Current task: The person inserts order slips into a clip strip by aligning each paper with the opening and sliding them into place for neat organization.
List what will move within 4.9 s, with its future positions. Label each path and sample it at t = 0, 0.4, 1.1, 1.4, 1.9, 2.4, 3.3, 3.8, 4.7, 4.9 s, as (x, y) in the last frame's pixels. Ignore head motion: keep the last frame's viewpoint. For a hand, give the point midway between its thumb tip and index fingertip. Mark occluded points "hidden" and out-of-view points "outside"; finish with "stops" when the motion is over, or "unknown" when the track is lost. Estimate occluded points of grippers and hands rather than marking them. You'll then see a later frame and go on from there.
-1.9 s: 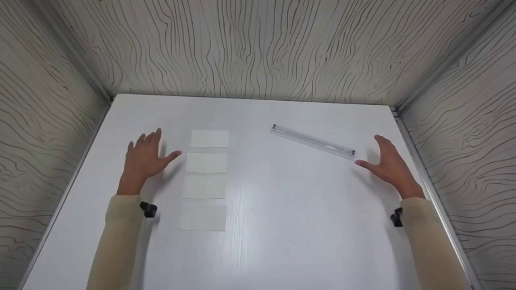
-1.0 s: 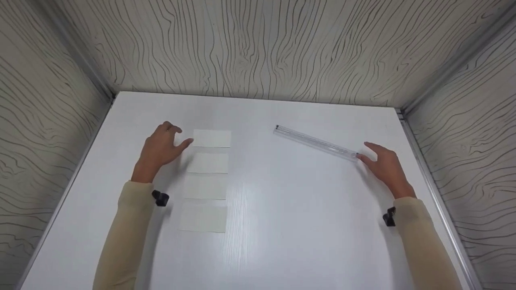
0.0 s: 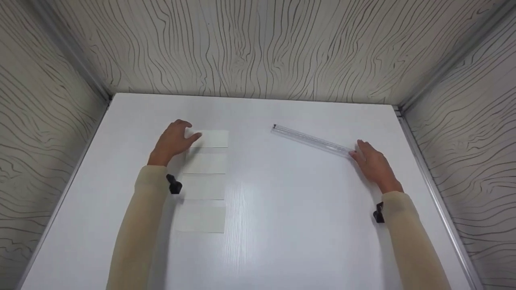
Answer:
left hand: (202, 137) (205, 136) (216, 138) (219, 139) stops

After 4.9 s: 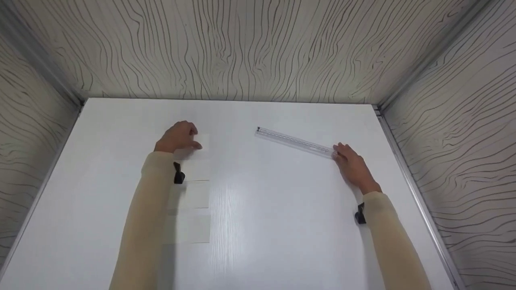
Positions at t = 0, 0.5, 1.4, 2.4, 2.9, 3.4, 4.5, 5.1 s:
white paper order slip: (198, 141) (196, 143) (199, 140) (208, 137) (217, 136) (224, 139) (233, 143) (238, 143)
left hand: (205, 147) (201, 145) (206, 136) (214, 128) (220, 132) (223, 134) (232, 142) (235, 144)

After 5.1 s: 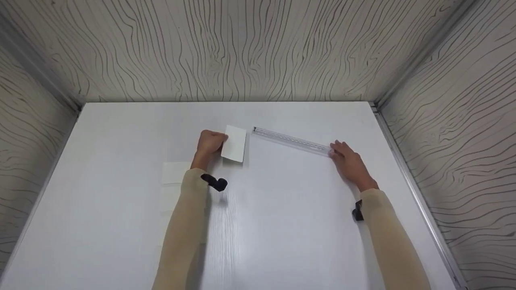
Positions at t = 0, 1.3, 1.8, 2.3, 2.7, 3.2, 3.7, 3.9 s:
white paper order slip: (234, 143) (240, 144) (244, 144) (247, 145) (248, 145) stops
left hand: (231, 145) (237, 146) (241, 145) (242, 145) (243, 144) (246, 145) stops

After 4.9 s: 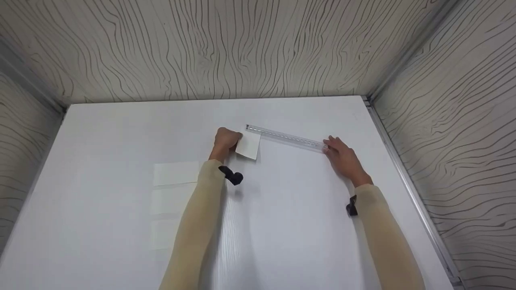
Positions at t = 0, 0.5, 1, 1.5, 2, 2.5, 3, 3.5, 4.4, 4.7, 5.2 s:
white paper order slip: (248, 145) (249, 145) (251, 146) (253, 146) (254, 145) (256, 146) (258, 146) (259, 147) (263, 148) (264, 148) (267, 148)
left hand: (243, 144) (245, 145) (245, 144) (250, 145) (250, 144) (252, 145) (253, 145) (255, 146) (258, 146) stops

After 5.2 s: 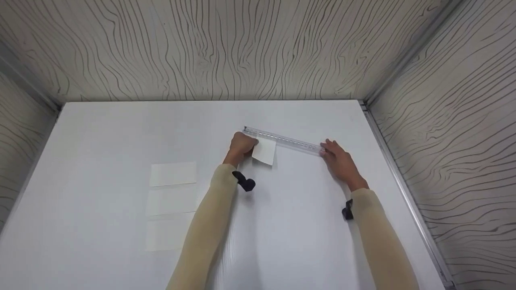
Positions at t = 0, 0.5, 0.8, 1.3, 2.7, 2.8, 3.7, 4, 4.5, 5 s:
white paper order slip: (264, 151) (267, 151) (269, 153) (273, 153) (284, 156) (285, 156) (291, 158) (294, 160) (296, 160) (301, 161)
left hand: (259, 149) (262, 149) (265, 150) (267, 151) (279, 154) (279, 155) (287, 158) (289, 159) (291, 160) (294, 159)

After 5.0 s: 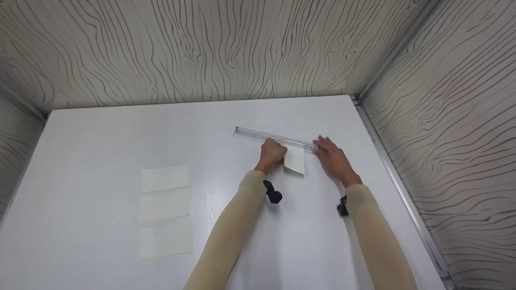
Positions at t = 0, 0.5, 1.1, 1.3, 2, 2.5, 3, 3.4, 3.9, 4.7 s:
white paper order slip: (294, 159) (296, 159) (299, 160) (301, 160) (305, 161) (308, 161) (307, 161) (308, 161) (307, 163) (305, 165)
left hand: (287, 158) (289, 158) (293, 159) (294, 159) (300, 160) (302, 162) (301, 161) stops

